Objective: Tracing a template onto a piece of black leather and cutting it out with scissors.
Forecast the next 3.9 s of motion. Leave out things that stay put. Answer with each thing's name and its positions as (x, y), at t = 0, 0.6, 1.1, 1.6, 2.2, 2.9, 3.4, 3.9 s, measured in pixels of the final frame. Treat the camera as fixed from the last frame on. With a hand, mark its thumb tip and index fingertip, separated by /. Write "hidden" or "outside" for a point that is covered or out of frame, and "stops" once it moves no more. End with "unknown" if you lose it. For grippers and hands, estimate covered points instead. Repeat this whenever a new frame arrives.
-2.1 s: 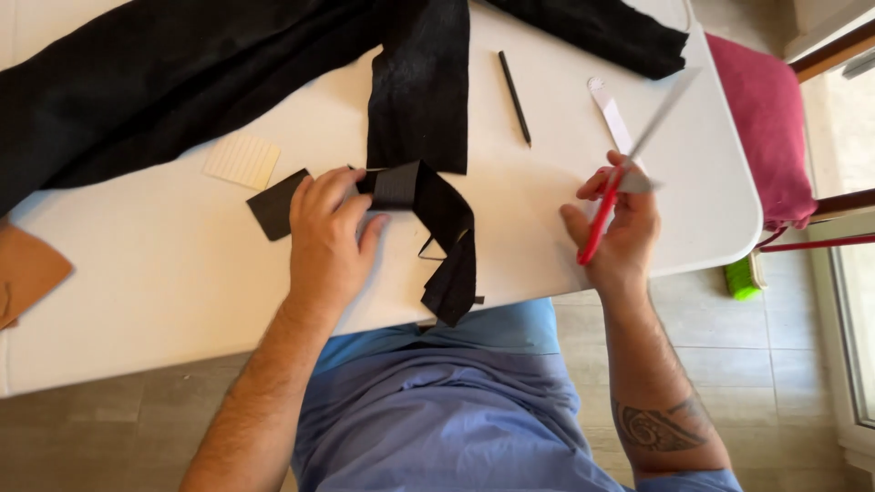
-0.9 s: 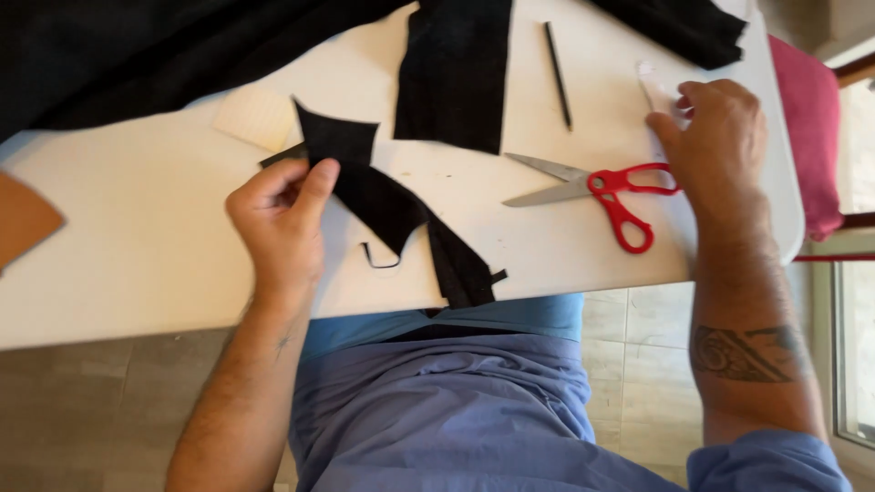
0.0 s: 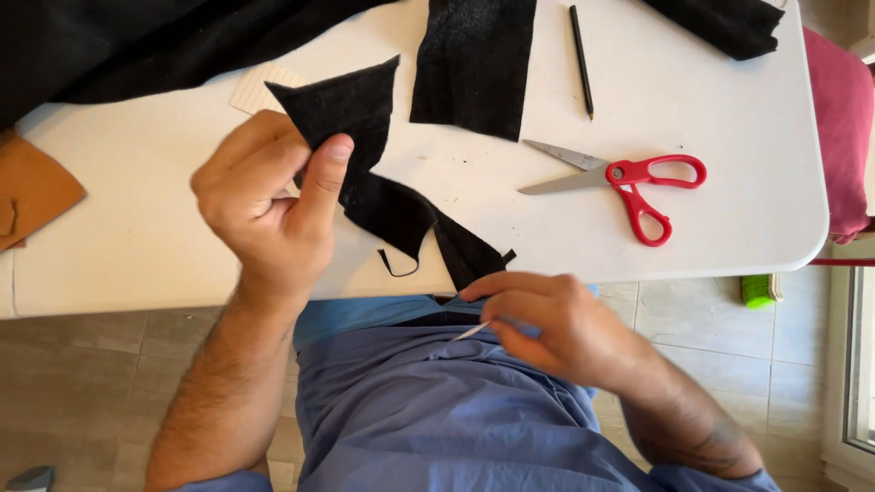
long black leather scrap: (383, 202) (332, 220) (311, 229) (308, 241) (316, 258) (313, 248) (270, 195) (226, 139)
white paper strap template: (474, 331) (456, 372) (474, 345) (481, 323) (480, 318) (481, 321) (532, 331) (537, 325)
left hand: (342, 133)/(320, 186) (255, 174)/(213, 250) (208, 175)/(166, 255) (204, 181)/(170, 255) (218, 201)/(187, 269) (188, 197)/(183, 264) unknown
right hand: (493, 321)/(490, 322) (464, 365)/(464, 373) (479, 344)/(483, 350) (487, 323)/(488, 336) (487, 319)/(486, 329) (488, 320)/(488, 327) (529, 316)/(521, 321) (525, 314)/(520, 318)

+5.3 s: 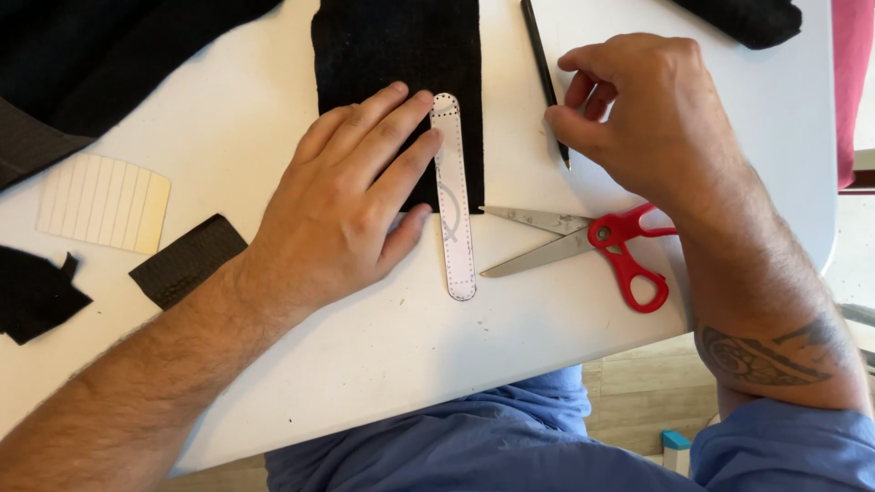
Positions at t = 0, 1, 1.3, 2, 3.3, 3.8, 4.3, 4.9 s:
red-handled scissors: (603, 234) (613, 167) (666, 113) stops
white paper strap template: (454, 197) (454, 197) (455, 197) (455, 218) (452, 234) (456, 234) stops
black pencil: (545, 79) (613, 172) (540, 127) (475, 116) (481, 142) stops
left hand: (428, 205)/(436, 132) (435, 206)/(445, 139) (441, 202)/(438, 149) (438, 204)/(434, 149) (446, 205)/(444, 185) (446, 202)/(446, 185) (447, 198)/(449, 184) (450, 199)/(461, 184)
right hand: (566, 109)/(560, 71) (623, 172)/(615, 141) (553, 125)/(530, 107) (488, 116)/(462, 104) (491, 138)/(460, 124) (490, 138)/(459, 124) (494, 136)/(461, 129) (496, 138)/(466, 130)

